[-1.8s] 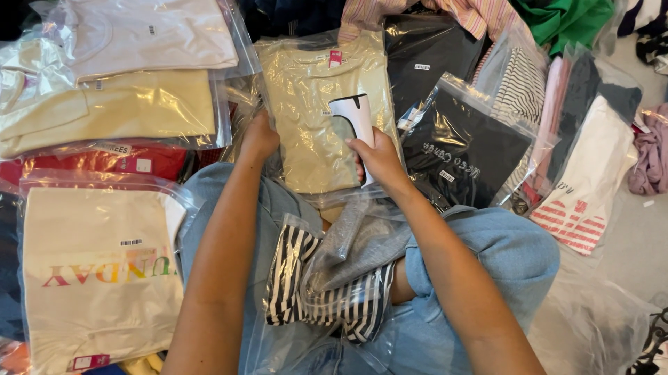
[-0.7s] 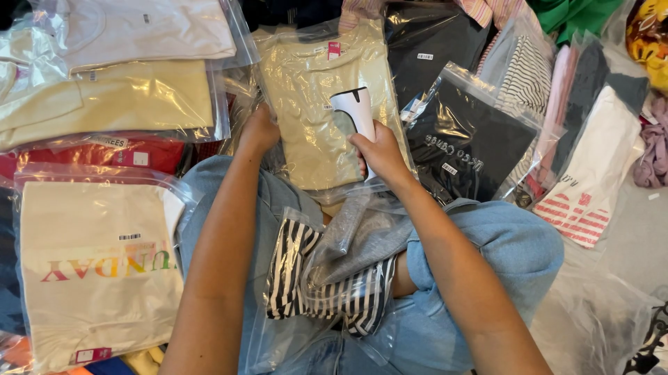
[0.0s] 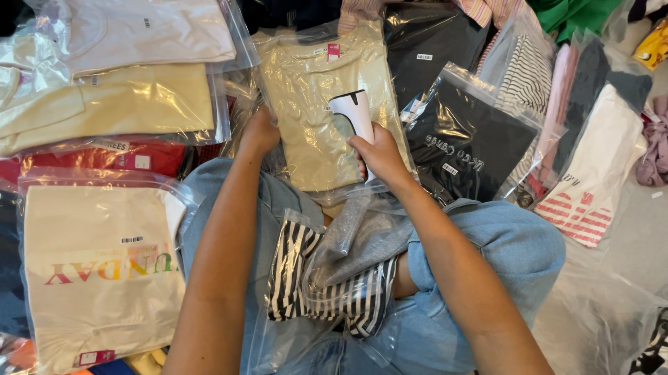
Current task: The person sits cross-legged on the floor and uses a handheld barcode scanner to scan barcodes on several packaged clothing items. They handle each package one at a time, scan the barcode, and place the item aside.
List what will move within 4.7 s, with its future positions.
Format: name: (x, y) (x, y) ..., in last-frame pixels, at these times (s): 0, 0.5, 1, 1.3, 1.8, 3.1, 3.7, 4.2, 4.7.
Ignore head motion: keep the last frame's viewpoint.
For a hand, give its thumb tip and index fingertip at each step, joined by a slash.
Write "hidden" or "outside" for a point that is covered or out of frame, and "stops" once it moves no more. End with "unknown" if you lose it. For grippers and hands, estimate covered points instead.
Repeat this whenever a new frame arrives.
left hand: (290, 125)/(273, 121) (276, 119)/(276, 119) (287, 118)/(280, 108) (288, 118)/(286, 102) (294, 118)/(279, 109) (307, 117)/(300, 103) (298, 127)/(294, 108) (298, 128)/(296, 109) (298, 119)/(294, 107)

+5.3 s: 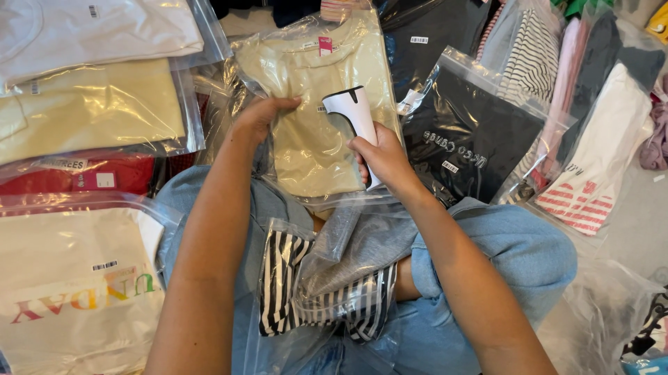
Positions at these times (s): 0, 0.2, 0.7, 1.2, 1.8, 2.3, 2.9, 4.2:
white handheld barcode scanner: (357, 116) (357, 116) (364, 115) (366, 118) (365, 119) (363, 124) (363, 125) (361, 130)
bagged pale yellow T-shirt with pink tag: (317, 107) (317, 108) (325, 109) (324, 106) (330, 110) (331, 110) stops
left hand: (299, 104)/(288, 96) (299, 102)/(289, 95) (294, 104)/(280, 94) (263, 116)/(252, 110) (277, 124)/(266, 118) (268, 120)/(269, 124) stops

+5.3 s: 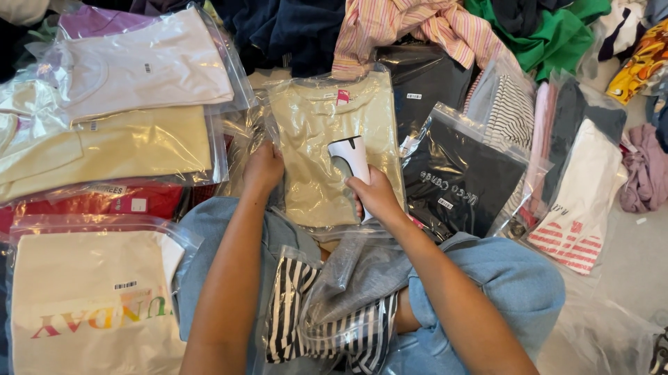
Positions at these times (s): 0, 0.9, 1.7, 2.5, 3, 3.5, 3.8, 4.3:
white handheld barcode scanner: (356, 160) (355, 159) (363, 156) (371, 150) (382, 143) (410, 137) (406, 136) (405, 138)
bagged pale yellow T-shirt with pink tag: (333, 151) (334, 150) (332, 151) (317, 147) (279, 143) (29, 146) (16, 146) (27, 136)
left hand: (277, 152)/(276, 157) (278, 151)/(276, 155) (291, 158)/(282, 157) (298, 147)/(302, 150) (249, 137)/(256, 128) (18, 184)/outside (126, 191)/(72, 172) (289, 198)/(267, 169)
right hand: (348, 181)/(351, 181) (349, 180)/(352, 180) (354, 174)/(358, 180) (360, 167)/(365, 174) (369, 161)/(373, 165) (393, 153)/(397, 154) (391, 155)/(396, 156) (386, 154)/(391, 158)

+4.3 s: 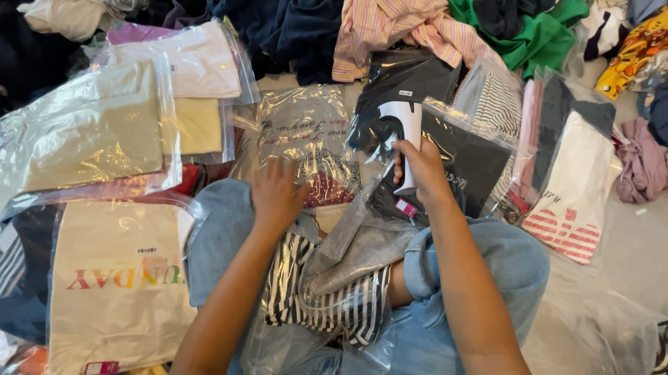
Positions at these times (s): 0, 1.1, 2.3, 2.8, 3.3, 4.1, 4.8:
white handheld barcode scanner: (408, 128) (433, 121) (403, 128) (395, 141) (393, 143) (392, 141) (392, 137)
bagged grey shirt with red dotted print: (303, 146) (329, 152) (331, 144) (330, 146) (330, 146) (334, 152) (338, 147)
left hand: (306, 190)/(287, 163) (300, 149)/(310, 137) (303, 167)/(283, 148) (242, 253)/(254, 252) (230, 225)/(219, 213) (294, 154)/(263, 153) (310, 150)/(306, 158)
right hand: (391, 143)/(396, 148) (415, 132)/(417, 140) (389, 141)/(393, 147) (384, 155)/(387, 154) (381, 156)/(385, 160) stops

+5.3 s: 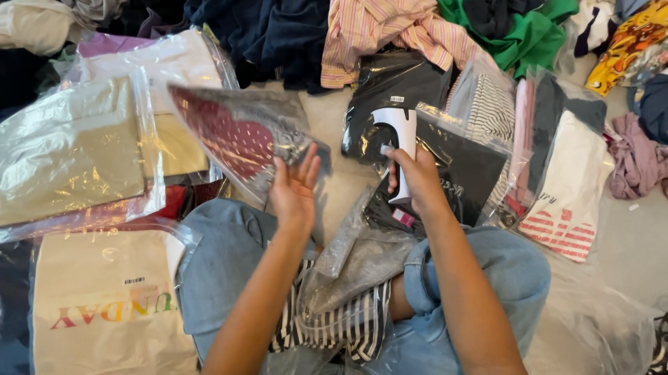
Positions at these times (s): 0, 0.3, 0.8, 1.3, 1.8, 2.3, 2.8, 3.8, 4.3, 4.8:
white handheld barcode scanner: (402, 133) (397, 137) (389, 140) (401, 133) (392, 141) (415, 131) (379, 152) stops
bagged grey shirt with red dotted print: (250, 138) (281, 159) (280, 151) (319, 149) (329, 152) (329, 159) (325, 155) (319, 160) stops
left hand: (279, 158)/(299, 152) (381, 211)/(382, 217) (336, 159)/(334, 145) (362, 159)/(352, 142) (300, 163)/(290, 162) (301, 179)/(295, 175) (291, 172)/(279, 147) (315, 267)/(318, 273) unknown
right hand: (387, 150)/(391, 157) (381, 153)/(386, 157) (376, 158)/(381, 160) (386, 153)/(392, 157) (378, 158)/(384, 163) (398, 152)/(404, 156) (368, 171)/(373, 174) stops

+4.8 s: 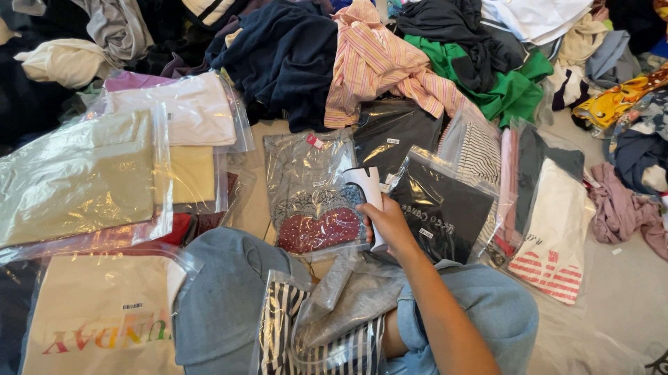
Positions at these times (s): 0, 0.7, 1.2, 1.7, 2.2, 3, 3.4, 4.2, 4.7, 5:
white handheld barcode scanner: (368, 190) (365, 191) (360, 191) (361, 191) (359, 192) (356, 189) stops

